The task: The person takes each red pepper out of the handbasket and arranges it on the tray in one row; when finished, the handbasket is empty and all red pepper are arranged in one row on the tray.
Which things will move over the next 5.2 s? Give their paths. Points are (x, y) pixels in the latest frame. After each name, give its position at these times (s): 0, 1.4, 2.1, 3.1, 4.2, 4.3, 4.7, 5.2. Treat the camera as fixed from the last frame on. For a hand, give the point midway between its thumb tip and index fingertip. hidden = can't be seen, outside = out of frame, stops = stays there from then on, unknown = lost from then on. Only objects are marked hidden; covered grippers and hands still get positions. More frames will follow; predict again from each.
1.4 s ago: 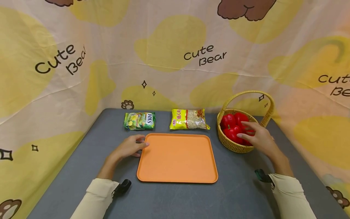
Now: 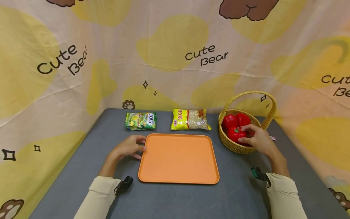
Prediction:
red bell pepper: (237, 134) (216, 133) (192, 135) (161, 140) (154, 139) stops
right hand: (237, 135) (216, 131) (190, 136) (159, 138) (153, 138) (153, 138) (157, 134) (174, 127)

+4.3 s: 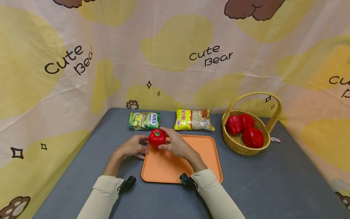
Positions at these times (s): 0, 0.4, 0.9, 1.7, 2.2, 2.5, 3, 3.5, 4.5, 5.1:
red bell pepper: (253, 138) (253, 138) (253, 138) (253, 138) (253, 138) (253, 138) (251, 137) (249, 137) (244, 133) (238, 129)
right hand: (157, 138) (161, 134) (177, 127) (218, 121) (236, 121) (242, 124) (242, 128) (243, 129) (242, 123) (236, 121)

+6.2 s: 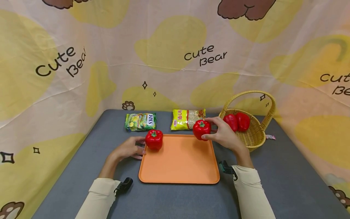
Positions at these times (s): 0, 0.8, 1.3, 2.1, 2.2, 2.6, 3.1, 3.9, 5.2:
red bell pepper: (202, 130) (184, 135) (175, 139) (173, 140) stops
right hand: (201, 128) (184, 134) (175, 138) (174, 139) (173, 139) (174, 139) (173, 139) (184, 133) (232, 117)

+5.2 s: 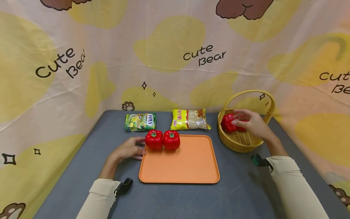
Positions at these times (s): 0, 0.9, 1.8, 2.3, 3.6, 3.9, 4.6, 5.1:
red bell pepper: (229, 123) (229, 123) (229, 128) (229, 128) (237, 128) (232, 129) (206, 135) (196, 140)
right hand: (231, 116) (230, 114) (230, 122) (229, 124) (238, 123) (232, 125) (206, 133) (195, 137)

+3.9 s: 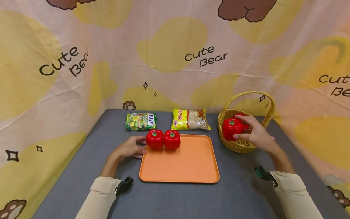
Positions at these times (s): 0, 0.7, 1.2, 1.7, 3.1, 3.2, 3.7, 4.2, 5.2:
red bell pepper: (232, 130) (207, 135) (196, 140) (190, 141) stops
right hand: (233, 126) (206, 133) (196, 137) (190, 139) (189, 138) (190, 137) (200, 132) (221, 126) (241, 110)

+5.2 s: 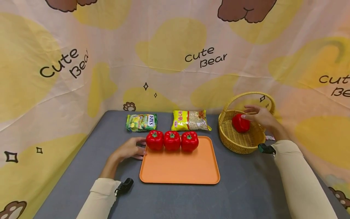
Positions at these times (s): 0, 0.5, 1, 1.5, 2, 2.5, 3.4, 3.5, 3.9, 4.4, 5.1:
red bell pepper: (241, 123) (240, 123) (239, 124) (240, 124) (237, 128) (237, 128) (237, 129) (237, 130) (242, 130) (239, 129) (221, 133)
right hand: (241, 111) (239, 114) (239, 117) (239, 117) (239, 120) (239, 125) (239, 124) (239, 124) (242, 124) (239, 126) (221, 131)

